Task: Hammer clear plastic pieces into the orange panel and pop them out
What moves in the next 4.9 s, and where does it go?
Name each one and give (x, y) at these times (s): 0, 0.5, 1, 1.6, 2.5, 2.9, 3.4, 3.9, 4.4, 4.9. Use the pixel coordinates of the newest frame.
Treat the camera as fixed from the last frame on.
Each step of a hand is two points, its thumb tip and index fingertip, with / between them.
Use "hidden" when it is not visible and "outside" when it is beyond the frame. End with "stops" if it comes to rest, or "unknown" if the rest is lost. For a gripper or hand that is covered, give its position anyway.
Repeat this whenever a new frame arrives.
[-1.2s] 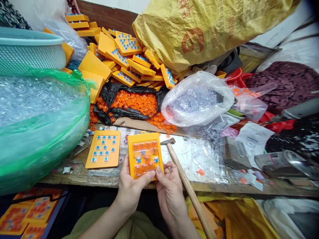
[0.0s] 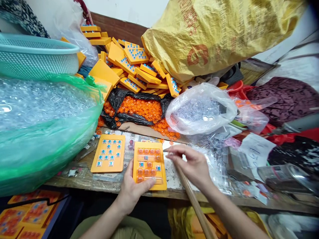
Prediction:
orange plastic keypad panel: (150, 165) (150, 164) (151, 165) (151, 167) (148, 168) (151, 169) (153, 167) (154, 168) (110, 154) (128, 156)
orange plastic keypad panel: (109, 153) (109, 153) (109, 153) (109, 153) (109, 153) (109, 153) (109, 153) (109, 153) (125, 153) (153, 160)
left hand: (155, 178)/(144, 158) (157, 178)/(143, 159) (157, 181)/(142, 158) (157, 181)/(141, 157) (140, 162)/(142, 155) (135, 160)/(142, 152) (140, 163)/(141, 154) (142, 166)/(141, 156) (100, 148)/(102, 141) (120, 147)/(121, 145)
right hand: (171, 149)/(170, 149) (166, 169)/(167, 163) (159, 169)/(167, 159) (158, 170)/(158, 155) (53, 112)/(50, 114) (144, 159)/(142, 158) (149, 167)/(154, 158) (148, 167)/(170, 144) (126, 161)/(131, 148) (170, 169)/(172, 157)

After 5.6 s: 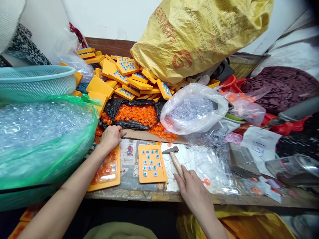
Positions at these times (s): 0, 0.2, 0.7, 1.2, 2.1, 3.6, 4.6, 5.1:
wooden-handled hammer: (179, 171) (183, 167) (181, 179) (157, 165) (181, 179) (170, 172) (176, 173) (177, 173)
left hand: (122, 133)/(124, 133) (133, 141)/(135, 142) (133, 146)/(137, 146) (141, 152)/(145, 138) (160, 142)/(162, 144) (147, 149)/(147, 137) (140, 136)/(144, 137) (152, 155)/(157, 143)
right hand: (178, 174)/(180, 167) (183, 172)/(183, 166) (184, 183)/(181, 169) (164, 170)/(157, 153) (173, 170)/(182, 160) (170, 175)/(172, 161) (171, 174)/(178, 161) (176, 175)/(178, 161)

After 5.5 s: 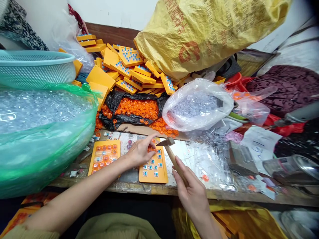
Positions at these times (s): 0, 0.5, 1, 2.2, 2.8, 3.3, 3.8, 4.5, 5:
wooden-handled hammer: (177, 167) (175, 167) (174, 168) (181, 168) (176, 168) (184, 170) (183, 172) (189, 177) (184, 172)
left hand: (154, 151)/(158, 135) (154, 152)/(159, 135) (155, 152)/(157, 134) (150, 141)/(155, 140) (159, 153)/(161, 140) (155, 142)/(158, 144) (147, 135)/(150, 136) (159, 158)/(164, 144) (147, 128)/(149, 126)
right hand: (175, 172)/(174, 156) (177, 175)/(173, 159) (174, 176)/(173, 160) (176, 172)/(182, 160) (179, 176)/(175, 161) (179, 172)/(186, 160) (178, 174)/(184, 161) (185, 185)/(185, 168) (179, 176)/(184, 165)

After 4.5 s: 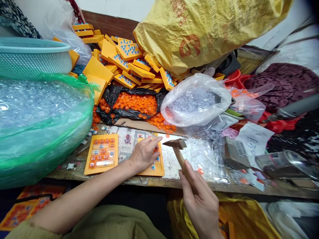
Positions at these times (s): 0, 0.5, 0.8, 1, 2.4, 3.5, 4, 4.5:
wooden-handled hammer: (184, 169) (180, 166) (182, 166) hidden (169, 171) (174, 166) (169, 171) (168, 176)
left hand: (157, 152)/(161, 138) (144, 122)/(147, 121) (143, 122)/(146, 124) (144, 124)/(147, 125) (149, 156)/(153, 138) (144, 126)/(142, 128) (141, 157)/(146, 144) (141, 161)/(145, 147)
right hand: (181, 176)/(181, 160) (175, 169)/(180, 158) (175, 169)/(183, 158) unknown

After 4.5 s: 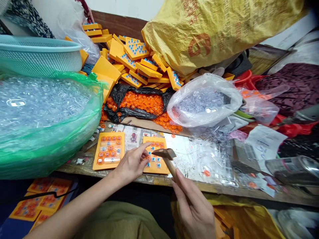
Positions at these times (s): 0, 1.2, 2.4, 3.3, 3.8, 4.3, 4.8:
wooden-handled hammer: (175, 175) (185, 170) (188, 165) (188, 174) (190, 178) (195, 166) (189, 164)
left hand: (147, 160)/(152, 145) (155, 153)/(161, 145) (147, 112)/(151, 112) (159, 154)/(165, 142) (160, 160)/(163, 143) (167, 138)/(169, 137) (150, 144)/(153, 135)
right hand: (175, 186)/(173, 170) (181, 176)/(182, 163) (183, 168)/(188, 156) (184, 179)/(186, 165) (188, 189)/(189, 174) (187, 170)/(196, 160) (183, 169)/(188, 158)

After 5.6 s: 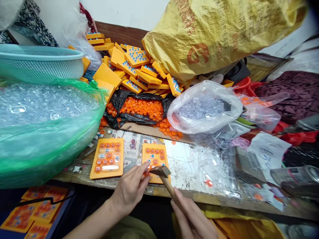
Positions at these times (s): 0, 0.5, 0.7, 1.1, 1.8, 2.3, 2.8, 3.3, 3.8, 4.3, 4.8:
orange plastic keypad panel: (156, 162) (156, 163) (156, 164) (156, 163) (135, 172) (128, 175) (126, 176) (128, 179) (133, 175) (144, 177) (144, 176)
wooden-handled hammer: (173, 194) (186, 171) (178, 169) (178, 182) (163, 193) stops
left hand: (147, 176)/(151, 162) (148, 176)/(146, 161) (145, 166)/(140, 154) (156, 158)/(156, 153) (122, 161)/(124, 155) (114, 164)/(118, 151) (113, 168)/(119, 154) (117, 169)/(119, 155) (125, 164)/(127, 155) (135, 160)/(141, 156) (133, 159)/(139, 156)
right hand: (176, 208)/(174, 190) (181, 174)/(183, 163) (171, 161)/(169, 155) (171, 167)/(166, 161) (162, 150)/(160, 140) (128, 171)/(116, 170) (128, 171)/(133, 167) (130, 175)/(130, 172) (136, 164)/(150, 158) (181, 112)/(182, 110) (179, 114)/(181, 110)

